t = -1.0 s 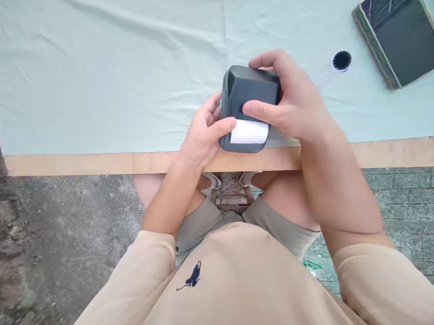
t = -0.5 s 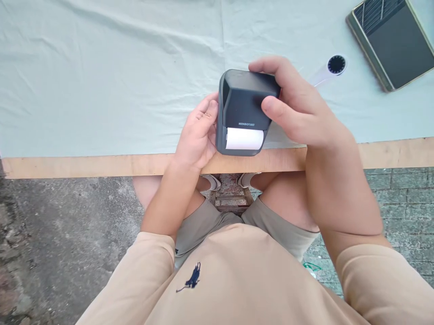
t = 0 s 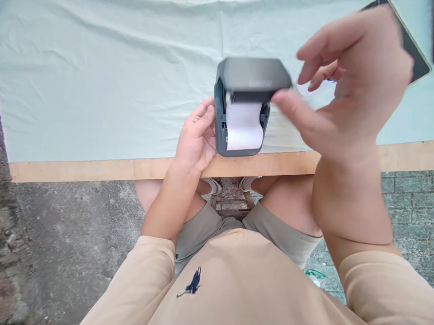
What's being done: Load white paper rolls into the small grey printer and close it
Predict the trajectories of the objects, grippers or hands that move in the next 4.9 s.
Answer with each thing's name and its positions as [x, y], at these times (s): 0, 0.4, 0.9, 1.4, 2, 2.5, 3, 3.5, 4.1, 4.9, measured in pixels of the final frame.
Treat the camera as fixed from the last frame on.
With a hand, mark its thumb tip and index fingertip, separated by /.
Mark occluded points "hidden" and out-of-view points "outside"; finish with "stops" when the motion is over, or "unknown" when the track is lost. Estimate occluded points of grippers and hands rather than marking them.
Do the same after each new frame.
white paper roll with narrow core: [244, 120] [244, 111] [248, 113] [317, 120] [300, 127] stops
white paper roll with wide black core: [321, 82] [321, 82] [321, 82] [321, 82] [316, 82] [267, 125] [245, 109] [246, 111] [246, 140] [244, 142]
left hand: [218, 102]/[222, 106] [221, 102]/[225, 104] [234, 116]/[228, 99] [235, 115]/[229, 100] [235, 113]/[230, 102] [235, 111]/[229, 104] [231, 117]/[228, 101] [242, 131]/[228, 104] [237, 121]/[230, 105] [219, 95]/[225, 108]
right hand: [271, 87]/[281, 67] [257, 109]/[251, 97] [254, 115]/[259, 110] [305, 133]/[312, 118] [297, 102]/[305, 81] [262, 139]/[243, 136] [244, 108]/[247, 107] [269, 35]/[270, 6] [243, 118]/[235, 91] [251, 127]/[236, 99]

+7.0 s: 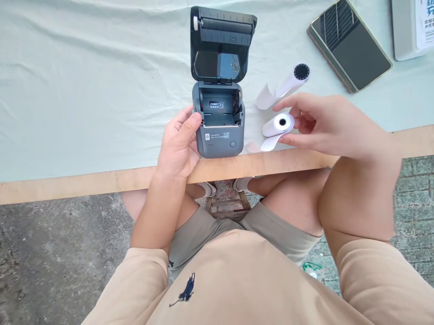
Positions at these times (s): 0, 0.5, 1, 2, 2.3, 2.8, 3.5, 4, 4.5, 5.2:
white paper roll with narrow core: [277, 125] [256, 126] [220, 115] [221, 138] [223, 142] [219, 140] [217, 115] [218, 115] [260, 101] [275, 130]
left hand: [202, 104]/[207, 107] [203, 108]/[209, 106] [202, 111]/[206, 108] [222, 137]/[206, 109] [217, 139]/[205, 108] [192, 107]/[203, 107] [187, 102]/[200, 108] [189, 103]/[200, 106] [201, 112]/[205, 107] [200, 110]/[207, 107]
right hand: [279, 137]/[274, 118] [253, 144]/[242, 107] [218, 115]/[216, 102] [230, 94]/[219, 75] [219, 113]/[216, 74] [210, 118]/[213, 83] [230, 87]/[256, 76] [229, 113]/[220, 107] [267, 121]/[256, 108] [298, 105]/[304, 75]

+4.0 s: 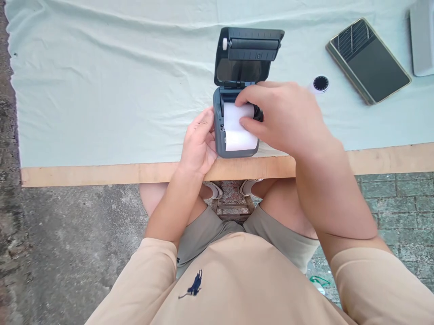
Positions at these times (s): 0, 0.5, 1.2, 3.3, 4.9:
white paper roll with narrow core: [239, 117] [283, 106] [300, 130] stops
white paper roll with wide black core: [316, 88] [316, 88] [316, 88] [242, 118] [240, 120]
left hand: [217, 105]/[223, 108] [228, 113]/[228, 109] [227, 111]/[230, 109] [241, 133]/[230, 110] [220, 109]/[223, 111]
right hand: [249, 116]/[241, 110] [288, 124]/[277, 112] [314, 113]/[322, 85] [264, 55]/[260, 48] [259, 86]/[249, 67]

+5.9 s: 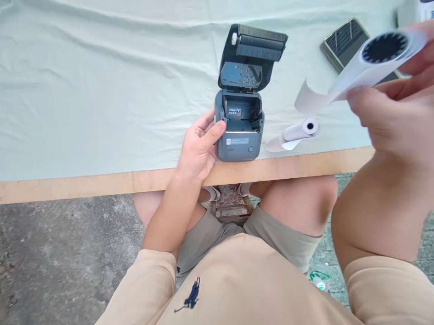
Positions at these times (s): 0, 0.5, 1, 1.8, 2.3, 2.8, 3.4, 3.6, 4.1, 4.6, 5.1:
white paper roll with narrow core: [300, 130] [300, 130] [300, 130] [248, 111] [239, 119] [239, 117] [241, 142] [239, 142] [237, 147] [238, 116] [237, 117]
white paper roll with wide black core: [284, 115] [334, 110] stops
left hand: [229, 115]/[228, 111] [230, 114]/[229, 110] [229, 115]/[228, 111] [228, 114]/[229, 112] [228, 125]/[227, 113] [236, 135]/[226, 110] [230, 119]/[226, 112] [219, 105]/[228, 111] [220, 112]/[219, 108] [219, 110]/[215, 108] [222, 113]/[219, 111]

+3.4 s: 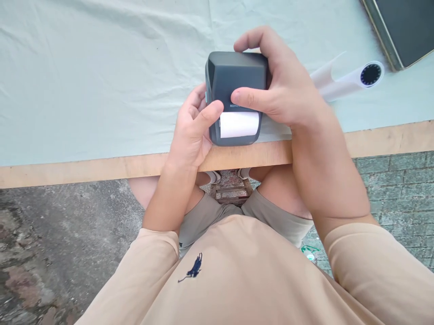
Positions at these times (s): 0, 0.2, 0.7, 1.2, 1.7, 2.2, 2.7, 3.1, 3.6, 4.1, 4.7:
white paper roll with narrow core: [239, 124] [237, 124] [236, 131] [239, 92] [240, 95] [261, 82] [307, 119] [294, 127] stops
white paper roll with wide black core: [353, 82] [353, 82] [353, 82] [353, 82] [353, 82] [353, 82] [353, 82] [353, 82] [300, 120] [242, 85] [241, 84]
left hand: [225, 94]/[222, 85] [211, 76]/[224, 84] [214, 86]/[215, 80] [211, 82]/[210, 81] [215, 86]/[215, 85] [221, 97]/[219, 88] [221, 97]/[216, 84] [215, 99]/[216, 83] [221, 101]/[216, 85] [219, 97]/[214, 83] [216, 103]/[214, 82]
right hand: [230, 98]/[233, 58] [229, 99]/[234, 49] [245, 138]/[227, 29] [262, 5]/[238, 41] [249, 94]/[226, 71] [277, 101]/[257, 95] [293, 133]/[293, 116] [342, 92]/[379, 50] [298, 158]/[302, 111] [240, 96]/[234, 78] [229, 99]/[246, 82]

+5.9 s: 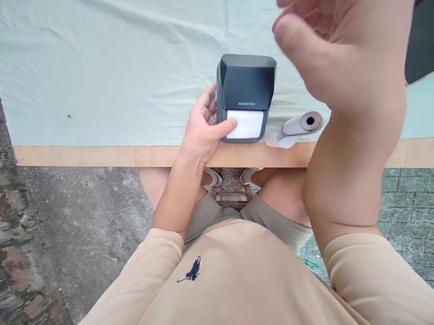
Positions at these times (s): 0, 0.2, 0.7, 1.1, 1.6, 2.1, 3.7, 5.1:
white paper roll with wide black core: [245, 124] [247, 126] [245, 125] [244, 132] [248, 100] [247, 95] [346, 91] hidden
left hand: [240, 120]/[227, 86] [241, 122]/[228, 85] [218, 88]/[225, 87] [216, 87]/[222, 84] [218, 88]/[221, 84] [227, 95]/[226, 85] [234, 90]/[234, 92] [241, 79]/[239, 93]

